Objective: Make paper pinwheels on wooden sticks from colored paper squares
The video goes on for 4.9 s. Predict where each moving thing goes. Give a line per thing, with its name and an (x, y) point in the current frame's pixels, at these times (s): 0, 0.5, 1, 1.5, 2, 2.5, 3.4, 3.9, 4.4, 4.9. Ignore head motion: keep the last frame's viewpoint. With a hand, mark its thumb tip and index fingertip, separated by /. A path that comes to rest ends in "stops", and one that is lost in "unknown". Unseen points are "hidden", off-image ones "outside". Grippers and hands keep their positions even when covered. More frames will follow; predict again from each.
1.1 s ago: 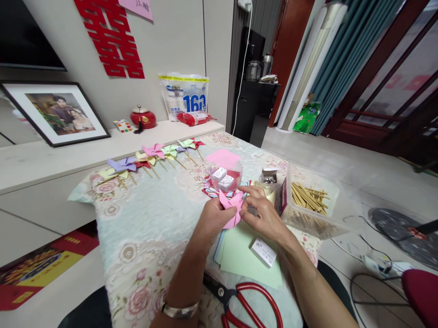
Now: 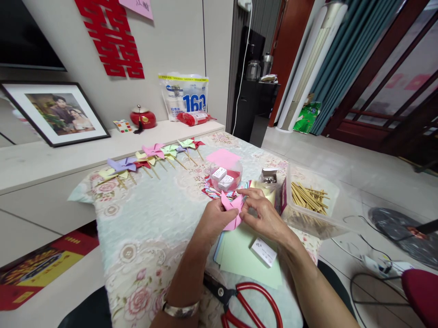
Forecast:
pink paper pinwheel: (233, 209) (232, 208) (235, 209) (236, 210) (232, 206) (231, 205) (229, 205) (229, 205) (224, 199) (217, 192)
small metal pin: hidden hidden hidden hidden hidden hidden hidden hidden (263, 170) (237, 199)
left hand: (241, 211)/(240, 207) (240, 210)/(239, 206) (241, 210)/(240, 207) (244, 211)/(245, 207) (236, 207)/(235, 205) (234, 206)/(232, 206) (233, 206)/(230, 206) (233, 206)/(231, 206) (227, 199)/(226, 197) (223, 191)/(219, 192)
right hand: (244, 213)/(245, 219) (244, 208)/(244, 213) (244, 205)/(246, 178) (242, 211)/(244, 179) (251, 203)/(246, 194) (275, 178)/(275, 186) (272, 180)/(267, 180) (269, 179)/(267, 179) (271, 181)/(267, 182) (237, 204)/(241, 204)

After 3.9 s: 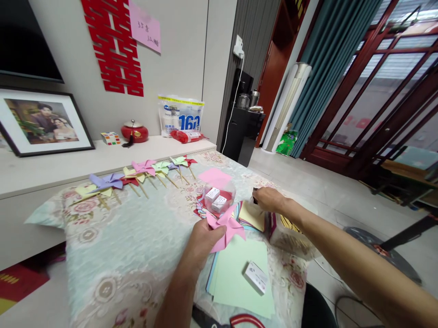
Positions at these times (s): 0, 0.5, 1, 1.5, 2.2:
pink paper pinwheel: (225, 227) (220, 221) (216, 215) (226, 216) (234, 220)
small metal pin: hidden (256, 193) (233, 221) (243, 219) (242, 223)
left hand: (229, 228)/(227, 228) (224, 221)/(222, 219) (221, 214)/(217, 214) (229, 217)/(227, 214) (240, 218)/(236, 213)
right hand: (260, 201)/(257, 201) (263, 203)/(260, 204) (234, 226)/(237, 226) (246, 221)/(244, 222) (248, 221)/(244, 227)

